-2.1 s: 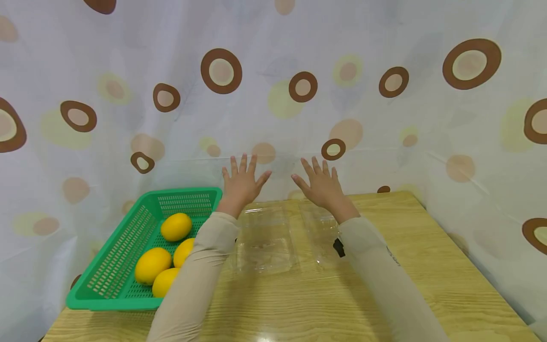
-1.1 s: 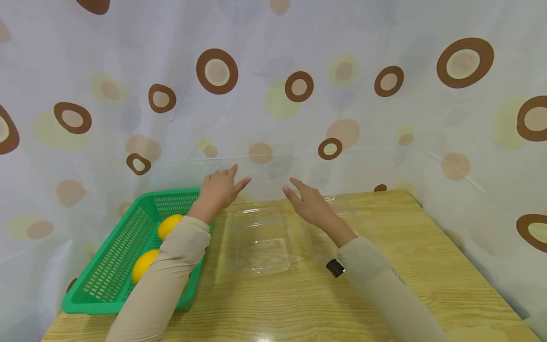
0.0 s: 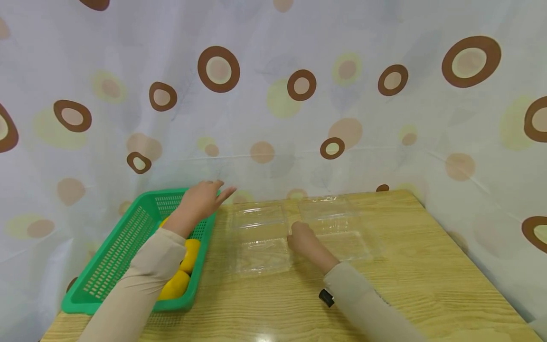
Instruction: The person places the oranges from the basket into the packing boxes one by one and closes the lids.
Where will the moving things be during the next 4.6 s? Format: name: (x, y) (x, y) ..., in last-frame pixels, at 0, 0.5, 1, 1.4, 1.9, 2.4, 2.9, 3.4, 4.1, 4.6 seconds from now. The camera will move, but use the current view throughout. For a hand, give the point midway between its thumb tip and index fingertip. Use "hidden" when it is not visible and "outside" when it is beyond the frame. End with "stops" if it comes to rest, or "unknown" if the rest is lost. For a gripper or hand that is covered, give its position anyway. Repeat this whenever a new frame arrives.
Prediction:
yellow-orange citrus fruit: (189, 255) (189, 255) (189, 255) (189, 255) (188, 256) (188, 256) (187, 255) (187, 245) (196, 218) (231, 205)
left hand: (237, 186) (228, 194) (210, 211) (202, 235) (204, 243) (203, 253) (203, 250) (200, 236) (206, 215) (238, 207)
right hand: (296, 235) (300, 241) (303, 244) stops

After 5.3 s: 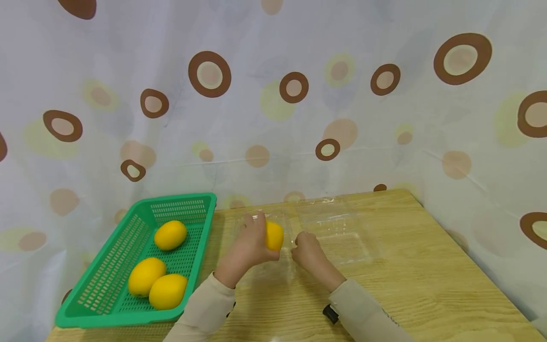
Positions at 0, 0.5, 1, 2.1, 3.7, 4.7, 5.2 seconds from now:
yellow-orange citrus fruit: (268, 237) (273, 253) stops
left hand: (278, 234) (283, 243) (283, 243) (279, 249) unknown

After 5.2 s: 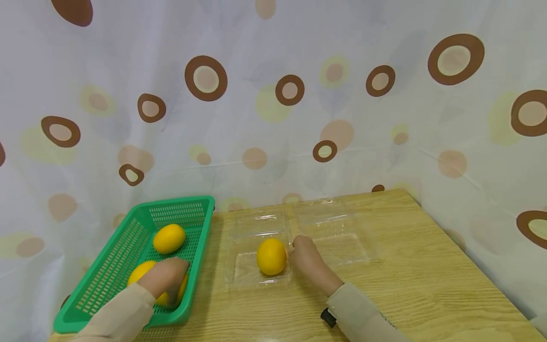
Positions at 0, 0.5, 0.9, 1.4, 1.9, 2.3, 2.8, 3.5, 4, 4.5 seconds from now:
yellow-orange citrus fruit: hidden (172, 276) (179, 253) (211, 250) (248, 250) (247, 251) (247, 257) stops
right hand: (299, 251) (300, 252) (299, 251) (299, 251) (297, 250) (298, 251) (299, 252) (299, 251) (298, 251) (296, 240)

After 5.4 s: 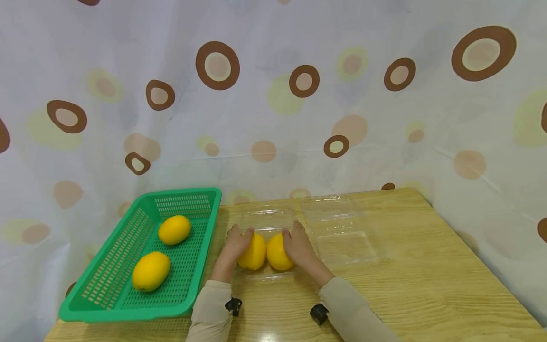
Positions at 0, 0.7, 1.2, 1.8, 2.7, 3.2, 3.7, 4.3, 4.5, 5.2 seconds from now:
left hand: (251, 225) (248, 221) (248, 217) (240, 209) (232, 218) (234, 231) (237, 243) (237, 254) stops
right hand: (296, 223) (299, 218) (301, 216) (303, 207) (299, 210) (299, 227) (303, 235) (304, 244) (304, 248) (306, 255)

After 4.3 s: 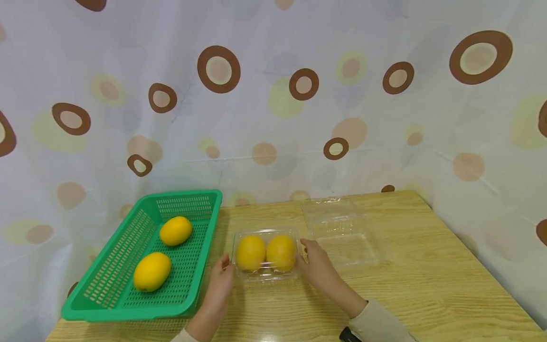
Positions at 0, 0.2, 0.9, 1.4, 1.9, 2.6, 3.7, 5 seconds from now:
yellow-orange citrus fruit: (281, 254) (281, 254) (281, 254) (281, 253) (282, 253) (276, 248) (263, 244) (263, 243)
yellow-orange citrus fruit: (250, 254) (250, 254) (250, 254) (250, 253) (251, 252) (247, 248) (235, 243) (234, 243)
clear plastic clamshell box: (265, 256) (266, 255) (266, 255) (266, 255) (266, 254) (261, 250) (250, 245) (248, 244)
left hand: (237, 254) (237, 255) (238, 258) (239, 261) (242, 266) (240, 270) (248, 271) (275, 283)
right hand: (304, 245) (304, 248) (305, 256) (305, 259) (305, 260) (299, 254) (284, 251) (383, 229)

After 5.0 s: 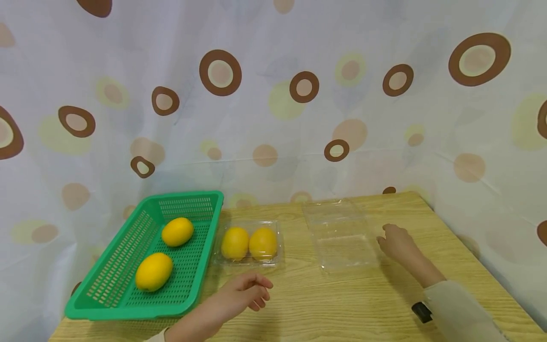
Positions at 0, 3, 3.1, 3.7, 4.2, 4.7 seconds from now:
yellow-orange citrus fruit: (154, 272) (168, 258) (171, 253) (213, 214) (273, 210) (304, 224)
left hand: (275, 283) (185, 247) (187, 244) (227, 218) (284, 213) (312, 226)
right hand: (384, 231) (354, 232) stops

